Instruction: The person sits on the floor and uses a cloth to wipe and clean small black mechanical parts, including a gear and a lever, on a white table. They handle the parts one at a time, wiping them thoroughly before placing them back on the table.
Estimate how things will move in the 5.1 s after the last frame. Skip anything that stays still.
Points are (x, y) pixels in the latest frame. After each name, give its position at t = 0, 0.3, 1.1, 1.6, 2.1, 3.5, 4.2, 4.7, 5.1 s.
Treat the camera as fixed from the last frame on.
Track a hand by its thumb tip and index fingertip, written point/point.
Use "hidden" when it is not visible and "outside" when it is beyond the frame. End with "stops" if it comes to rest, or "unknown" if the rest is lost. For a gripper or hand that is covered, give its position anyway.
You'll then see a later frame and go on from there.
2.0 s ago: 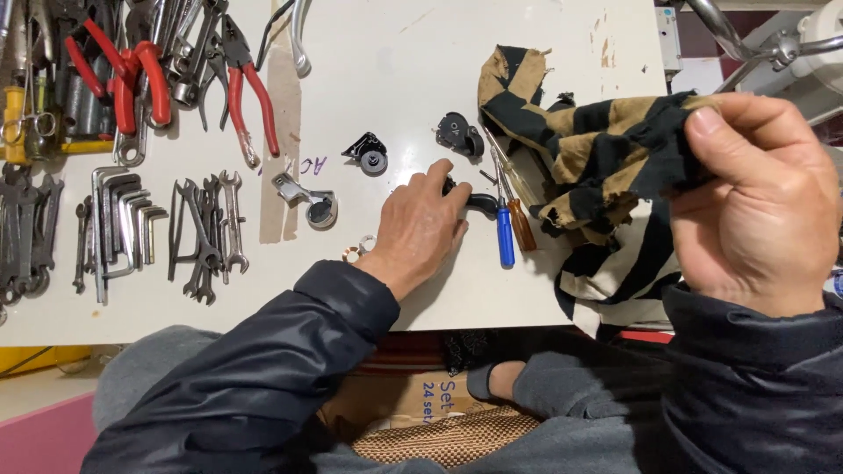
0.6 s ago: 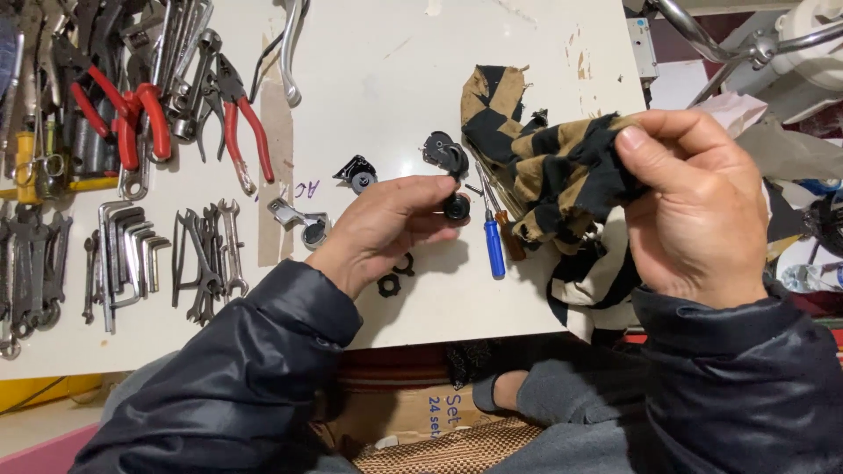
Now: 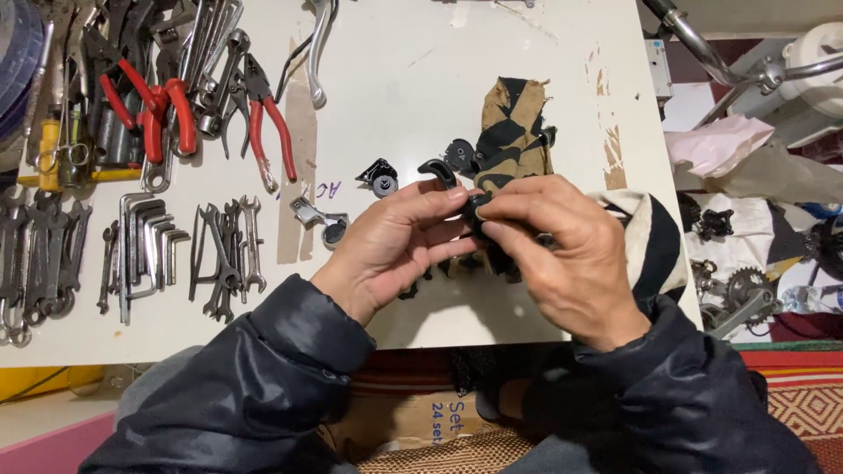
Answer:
black shifter lever with round gear head: (461, 192) (458, 195) (469, 208) (479, 220) (485, 226) (487, 238) (463, 211) (460, 204) (461, 213)
left hand: (453, 193)/(463, 190) (451, 192)/(455, 191) (481, 229)/(469, 199) (497, 241)/(482, 207) (497, 246)/(487, 216) (502, 250)/(489, 220) (478, 230)/(467, 219) (447, 195)/(462, 205) (454, 199)/(469, 215)
right hand: (495, 229)/(485, 215) (511, 216)/(501, 200) (503, 233)/(506, 201) (510, 233)/(516, 205) (525, 225)/(526, 215) (533, 219)/(535, 210) (493, 246)/(494, 236) (535, 219)/(538, 191) (509, 238)/(509, 207)

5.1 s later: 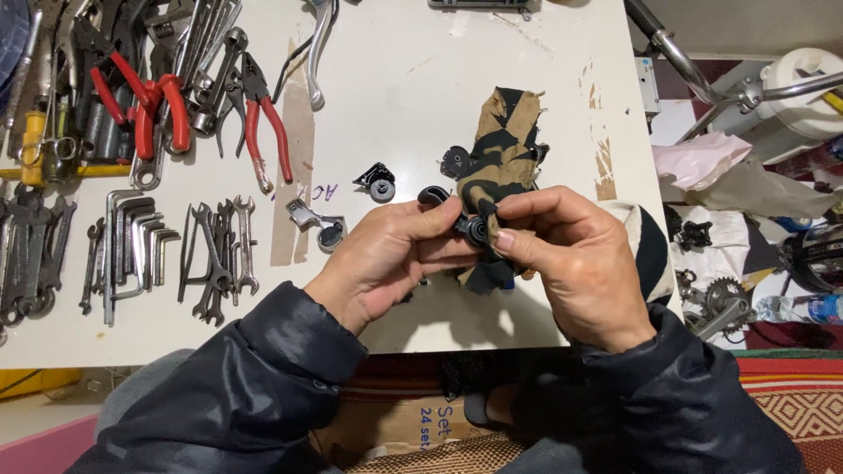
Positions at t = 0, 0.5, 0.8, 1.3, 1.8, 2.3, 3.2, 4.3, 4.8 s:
black shifter lever with round gear head: (457, 216) (458, 214) (460, 213) (455, 217) (455, 221) (460, 226) (467, 232) (473, 241) (476, 242)
left hand: (450, 202)/(464, 218) (447, 199)/(456, 204) (448, 196)/(453, 203) (453, 205)/(458, 207) (446, 202)/(458, 219) (458, 212)/(467, 219) (450, 203)/(473, 224) (469, 211)/(483, 239) (469, 215)/(487, 239)
right hand: (503, 241)/(504, 211) (524, 225)/(525, 196) (517, 235)/(521, 198) (495, 244)/(482, 232) (503, 240)/(500, 213) (510, 223)/(510, 204) (540, 212)/(536, 192) (512, 221)/(497, 235) (502, 245)/(492, 207)

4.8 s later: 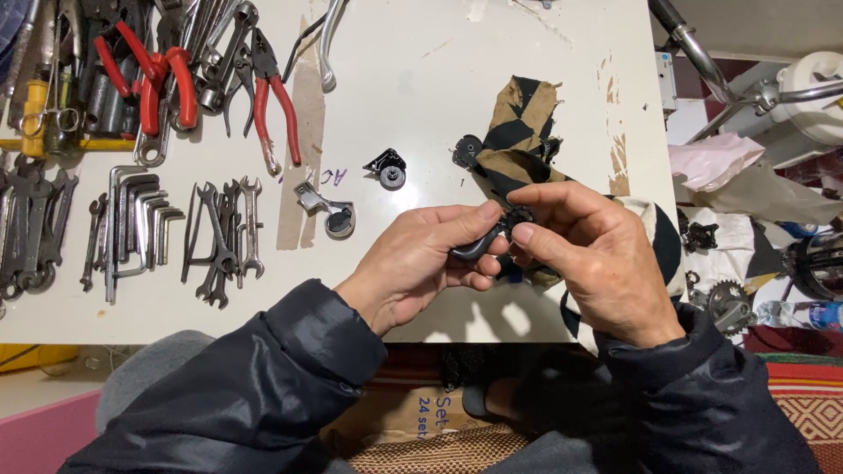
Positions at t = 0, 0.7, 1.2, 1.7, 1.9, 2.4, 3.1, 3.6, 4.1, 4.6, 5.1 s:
left hand: (489, 206)/(505, 232) (495, 220)/(510, 229) (496, 222)/(511, 234) (497, 222)/(511, 234) (496, 220)/(510, 229) (498, 222)/(513, 232) (480, 206)/(498, 222) stops
right hand: (521, 238)/(512, 199) (522, 239)/(520, 220) (524, 244)/(525, 207) (525, 242)/(529, 209) (526, 237)/(529, 204) (528, 240)/(529, 206) (529, 230)/(515, 199) stops

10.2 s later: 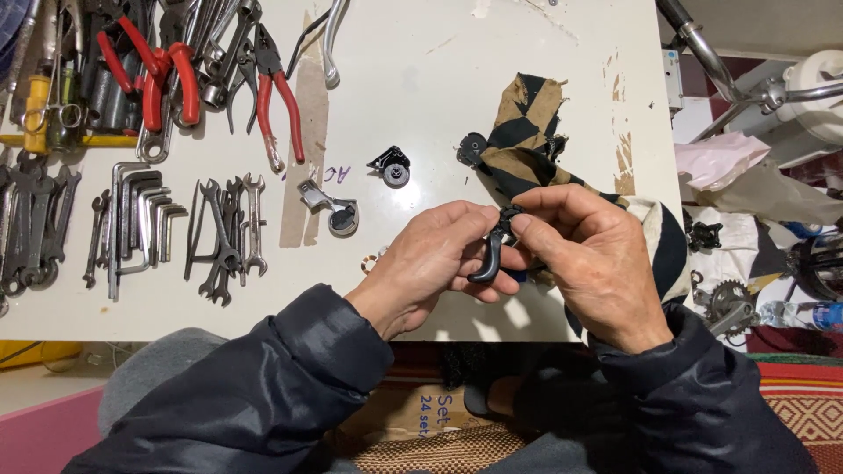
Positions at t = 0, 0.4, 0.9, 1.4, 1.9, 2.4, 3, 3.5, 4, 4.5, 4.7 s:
right hand: (522, 227)/(516, 207) (531, 227)/(515, 199) (518, 236)/(514, 201) (515, 240)/(516, 202) (516, 236)/(514, 198) (520, 234)/(516, 202) (517, 230)/(518, 210) (518, 229)/(520, 207) (539, 215)/(519, 198) stops

